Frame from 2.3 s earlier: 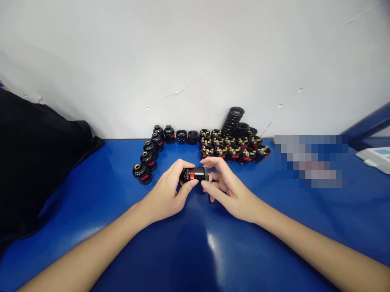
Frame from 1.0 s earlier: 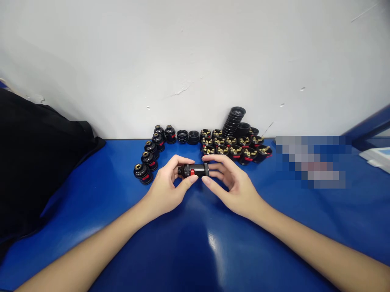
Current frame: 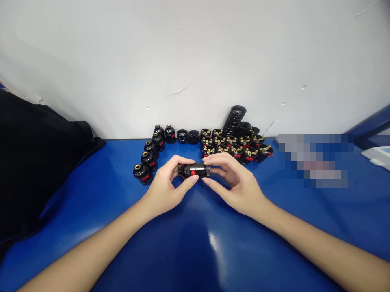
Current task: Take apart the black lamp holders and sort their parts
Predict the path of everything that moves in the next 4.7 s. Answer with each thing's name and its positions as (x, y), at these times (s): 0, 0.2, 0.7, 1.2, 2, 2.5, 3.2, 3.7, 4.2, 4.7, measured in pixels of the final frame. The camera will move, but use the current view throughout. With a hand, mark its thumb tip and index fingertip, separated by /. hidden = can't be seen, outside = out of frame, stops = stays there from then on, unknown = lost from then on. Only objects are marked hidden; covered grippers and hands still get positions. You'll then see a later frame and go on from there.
black threaded ring: (208, 170) (208, 171) (204, 175) (206, 175) (205, 172) (207, 172) (208, 170) (206, 170) (215, 158) (194, 128)
left hand: (197, 177)/(195, 166) (197, 178)/(196, 167) (193, 166)/(190, 174) (194, 170)/(193, 172) (195, 171)/(194, 168) (194, 172)/(194, 165) stops
right hand: (205, 178)/(204, 164) (205, 175)/(204, 163) (205, 184)/(201, 174) (203, 184)/(200, 172) (204, 179)/(200, 167) (206, 174)/(201, 165) (205, 178)/(202, 166) (206, 178)/(204, 166) (213, 168)/(212, 150) (195, 132)/(193, 134)

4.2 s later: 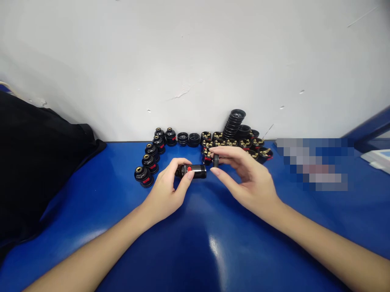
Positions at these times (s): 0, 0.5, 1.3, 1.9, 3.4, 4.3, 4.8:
black lamp holder body with red switch: (196, 171) (197, 173) (197, 171) (207, 181) (208, 182) (210, 184) (212, 183)
black threaded ring: (216, 161) (195, 131) (195, 136) stops
black domed lamp holder cap: (182, 170) (184, 172) (183, 171) (194, 182) (192, 179) (195, 184) (193, 180)
left hand: (192, 171)/(192, 166) (193, 174)/(193, 168) (192, 174)/(190, 164) (206, 194)/(199, 178) (202, 186)/(199, 177) (206, 193)/(203, 180) (203, 186)/(198, 176)
right hand: (214, 171)/(213, 153) (195, 135)/(194, 137) (193, 139)/(194, 141) (208, 178)/(204, 182) (210, 189)/(206, 178) (211, 191)/(214, 184) (209, 191)/(214, 188)

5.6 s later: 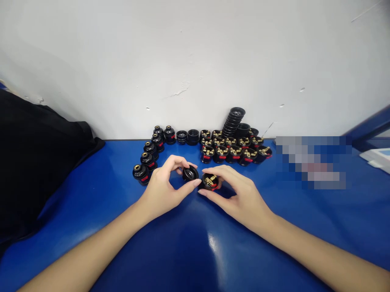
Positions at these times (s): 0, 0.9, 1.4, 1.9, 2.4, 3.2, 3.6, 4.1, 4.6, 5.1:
black lamp holder body with red switch: (210, 182) (207, 185) (206, 185) (205, 182) (191, 170) (182, 148) stops
black domed lamp holder cap: (190, 174) (181, 151) (183, 132) stops
black lamp holder body with red switch: (170, 137) (170, 137) (170, 137) (170, 137) (170, 137) (170, 138) (170, 139) (185, 169) (200, 176) (199, 180)
black domed lamp holder cap: (169, 131) (169, 131) (169, 131) (169, 131) (169, 131) (169, 131) (174, 142) (181, 158) (189, 176) (188, 180)
left hand: (198, 181)/(189, 169) (183, 156)/(185, 155) (183, 134)/(185, 138) (186, 134)/(186, 134) (192, 172)/(196, 168) (173, 136)/(174, 132) (167, 138)/(173, 136) (186, 174)/(188, 168) (201, 179)/(201, 176) (202, 181)/(199, 182)
right hand: (203, 190)/(203, 174) (204, 190)/(202, 175) (204, 191)/(201, 178) (203, 190)/(204, 172) (203, 190)/(202, 183) (207, 189)/(202, 178) (207, 189)/(201, 178) (205, 188)/(201, 175) (206, 184)/(204, 173) (206, 190)/(204, 180)

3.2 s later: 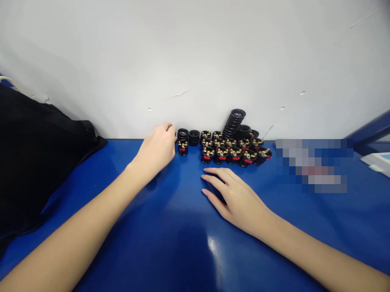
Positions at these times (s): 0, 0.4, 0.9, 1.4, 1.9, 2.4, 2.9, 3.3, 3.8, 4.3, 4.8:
black lamp holder body with red switch: (171, 138) (171, 139) (185, 169) (200, 176) (199, 180) (199, 184) (198, 179) (201, 182) (200, 180) stops
black threaded ring: hidden hidden hidden (209, 177) (210, 181) (210, 187) (210, 182) (211, 183) (210, 182) (210, 179) (210, 178)
black domed lamp holder cap: (171, 128) (175, 139) (181, 156) (189, 176) (188, 179) (185, 181) (186, 178) stops
left hand: (174, 137)/(176, 133) (168, 138)/(174, 136) (187, 174)/(188, 168) (201, 179)/(201, 176) (202, 181)/(199, 182) (202, 178)/(198, 185) (201, 183)/(201, 180) (202, 186)/(203, 183) (201, 184)/(202, 179) (200, 183)/(202, 177) (200, 182)/(201, 176)
right hand: (206, 189)/(202, 178) (207, 189)/(201, 178) (205, 188)/(201, 175) (205, 184)/(204, 173) (205, 190)/(204, 180) (208, 193)/(205, 182) (207, 190)/(208, 169) (208, 188)/(204, 171) stops

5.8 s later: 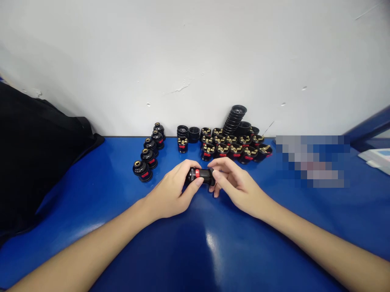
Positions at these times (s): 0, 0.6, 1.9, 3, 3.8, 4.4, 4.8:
black lamp holder body with red switch: (202, 175) (201, 175) (193, 166) (192, 166) (194, 167) (204, 174) (207, 175)
black threaded ring: (211, 177) (211, 178) (214, 213) (203, 131) (194, 129) stops
black domed lamp holder cap: (191, 174) (190, 174) (182, 167) (182, 167) (182, 168) (191, 174) (193, 174)
left hand: (202, 179)/(202, 173) (200, 177)/(201, 171) (192, 168)/(191, 164) (192, 166)/(191, 163) (193, 169)/(191, 164) (199, 176)/(195, 170) (201, 176)/(198, 172)
right hand: (210, 173)/(209, 170) (209, 177)/(207, 172) (203, 228)/(207, 211) (206, 136)/(201, 133) (195, 125)/(194, 126) (201, 173)/(200, 180) (203, 177)/(199, 178)

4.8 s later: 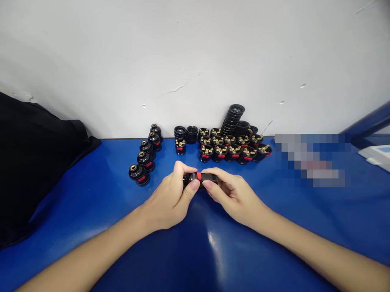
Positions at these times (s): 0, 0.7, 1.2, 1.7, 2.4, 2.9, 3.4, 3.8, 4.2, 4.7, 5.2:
black domed lamp holder cap: (191, 178) (186, 179) (185, 176) (186, 175) (187, 174) (187, 174) (185, 172) (183, 168) (187, 166) (172, 137) (180, 126)
left hand: (199, 180)/(196, 176) (193, 175)/(194, 180) (193, 173)/(191, 173) (196, 176)/(193, 170) (198, 179)/(195, 169) (197, 182)/(196, 168) (194, 174)/(194, 164) (192, 172)/(188, 159) (192, 170)/(188, 171) (174, 144)/(176, 145) (177, 128)/(182, 130)
right hand: (201, 181)/(197, 181) (201, 191)/(196, 181) (200, 189)/(197, 165) (205, 186)/(200, 173) (206, 185)/(205, 193) (203, 179)/(201, 170) (204, 185)/(208, 186) (201, 189)/(214, 182) (201, 187)/(207, 175) (209, 191)/(203, 182) (206, 189)/(200, 182)

